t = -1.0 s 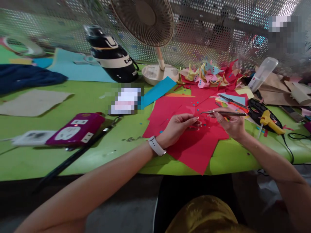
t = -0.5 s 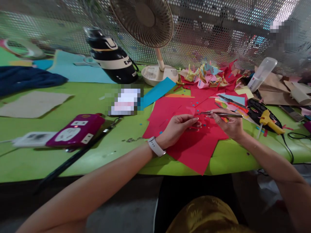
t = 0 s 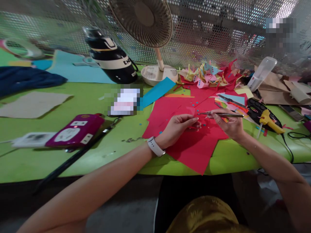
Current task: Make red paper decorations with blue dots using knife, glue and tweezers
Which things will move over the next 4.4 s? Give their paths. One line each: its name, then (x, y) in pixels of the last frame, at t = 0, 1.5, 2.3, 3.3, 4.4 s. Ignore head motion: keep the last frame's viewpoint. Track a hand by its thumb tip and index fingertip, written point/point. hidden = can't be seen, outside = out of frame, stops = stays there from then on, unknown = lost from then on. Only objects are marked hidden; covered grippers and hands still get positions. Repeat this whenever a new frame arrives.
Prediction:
metal tweezers: (223, 115) (222, 115) (223, 115) (235, 104) (215, 111)
small red paper piece with blue dots: (195, 109) (195, 109) (195, 108) (195, 108) (200, 119)
left hand: (199, 120)/(198, 122) (200, 121)/(199, 122) (200, 121)/(199, 123) (198, 118)/(196, 120) (205, 126)/(204, 127)
right hand: (212, 115)/(208, 115) (213, 116)/(209, 115) (213, 115)/(210, 115) (229, 104)/(227, 99) (206, 114)/(205, 111)

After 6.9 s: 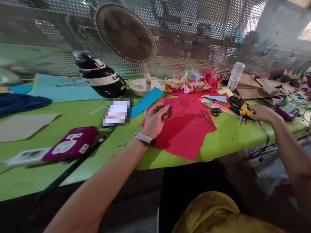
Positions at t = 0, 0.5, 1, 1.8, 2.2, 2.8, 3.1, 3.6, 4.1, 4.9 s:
yellow hot glue gun: (245, 111) (245, 111) (247, 109) (196, 104) (193, 112) stops
small red paper piece with blue dots: (171, 106) (172, 106) (176, 108) stops
left hand: (170, 106)/(164, 106) (173, 109)/(168, 107) (176, 110)/(172, 109) (176, 111)/(174, 111) stops
right hand: (250, 115)/(247, 109) (247, 117)/(248, 113) (248, 114)/(250, 109) (192, 110)/(197, 115) (189, 119)/(188, 119) (188, 118)/(190, 120) (189, 118)/(190, 120) (188, 118)/(192, 121) (188, 118)/(189, 119) (188, 119)/(188, 120)

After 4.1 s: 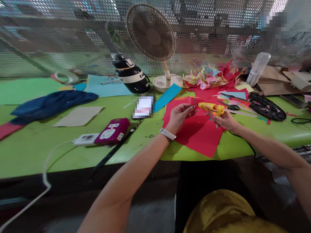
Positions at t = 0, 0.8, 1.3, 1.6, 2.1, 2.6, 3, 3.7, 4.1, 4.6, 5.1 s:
metal tweezers: (225, 116) (225, 116) (225, 116) (225, 116) (225, 116) (224, 115) (233, 101) (224, 103) (221, 106) (219, 107) (218, 108)
yellow hot glue gun: (213, 109) (212, 109) (226, 94) (246, 101) (263, 110) stops
small red paper piece with blue dots: (194, 104) (194, 104) (190, 103) (188, 100) (186, 99) (186, 99) (186, 98) (185, 99) (187, 100) stops
left hand: (195, 107)/(193, 107) (196, 107)/(192, 107) (192, 104)/(189, 105) (190, 102)/(186, 102) (187, 100)/(183, 101) (186, 100)/(183, 101) (186, 100)/(183, 101) (184, 100)/(182, 101) (185, 101)/(183, 101) stops
right hand: (206, 114)/(205, 115) (205, 115)/(205, 116) (221, 102)/(225, 100) (243, 108)/(247, 100) (265, 115)/(267, 108) (226, 119)/(229, 120) (234, 104)/(236, 104) (214, 109)/(215, 109) (208, 109)/(210, 108) (207, 110)/(210, 110) (207, 110)/(209, 111)

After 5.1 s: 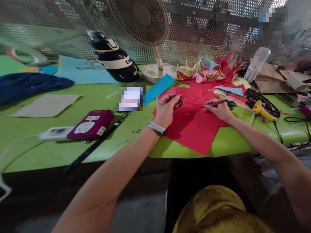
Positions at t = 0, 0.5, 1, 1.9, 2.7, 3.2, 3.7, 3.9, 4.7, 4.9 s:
small red paper piece with blue dots: (183, 94) (183, 94) (183, 95) (183, 95) (190, 98) (196, 100) stops
left hand: (181, 95)/(177, 95) (181, 95)/(178, 96) (182, 95)/(178, 96) (182, 95)/(179, 96) (189, 99)/(185, 100) (195, 105)/(192, 105) stops

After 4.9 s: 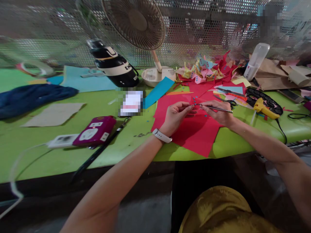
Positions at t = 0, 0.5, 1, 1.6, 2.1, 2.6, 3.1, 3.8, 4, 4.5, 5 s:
metal tweezers: (215, 108) (215, 108) (215, 108) (216, 108) (215, 109) (221, 106) (219, 103) (217, 107) (216, 108) (218, 105) (221, 113)
small red paper piece with blue dots: (194, 102) (195, 102) (195, 102) (195, 102) (195, 102) (195, 102) (191, 100) (188, 101) (185, 102) (178, 98) (177, 97)
left hand: (195, 106)/(192, 106) (195, 106)/(192, 107) (195, 106)/(192, 106) (195, 107)/(192, 107) (195, 107)/(192, 107) (195, 106)/(192, 107) (187, 101)/(183, 101) (197, 108)/(195, 109) (196, 109)/(194, 107) (188, 102)/(185, 101) (188, 101)/(186, 100)
right hand: (202, 108)/(199, 107) (202, 108)/(199, 107) (202, 108)/(199, 107) (202, 108)/(199, 107) (202, 108)/(198, 107) (205, 103)/(202, 99) (206, 100)/(205, 94) (201, 104)/(200, 100) (201, 104)/(200, 99) (218, 107)/(213, 110) (257, 109)/(253, 104)

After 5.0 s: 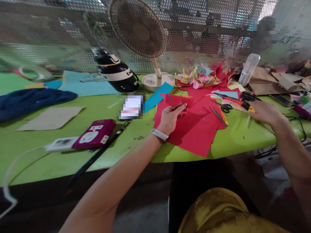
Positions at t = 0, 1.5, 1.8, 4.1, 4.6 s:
yellow hot glue gun: (252, 109) (206, 97) hidden hidden hidden
right hand: (250, 112)/(247, 107) (198, 108)/(202, 103) unknown

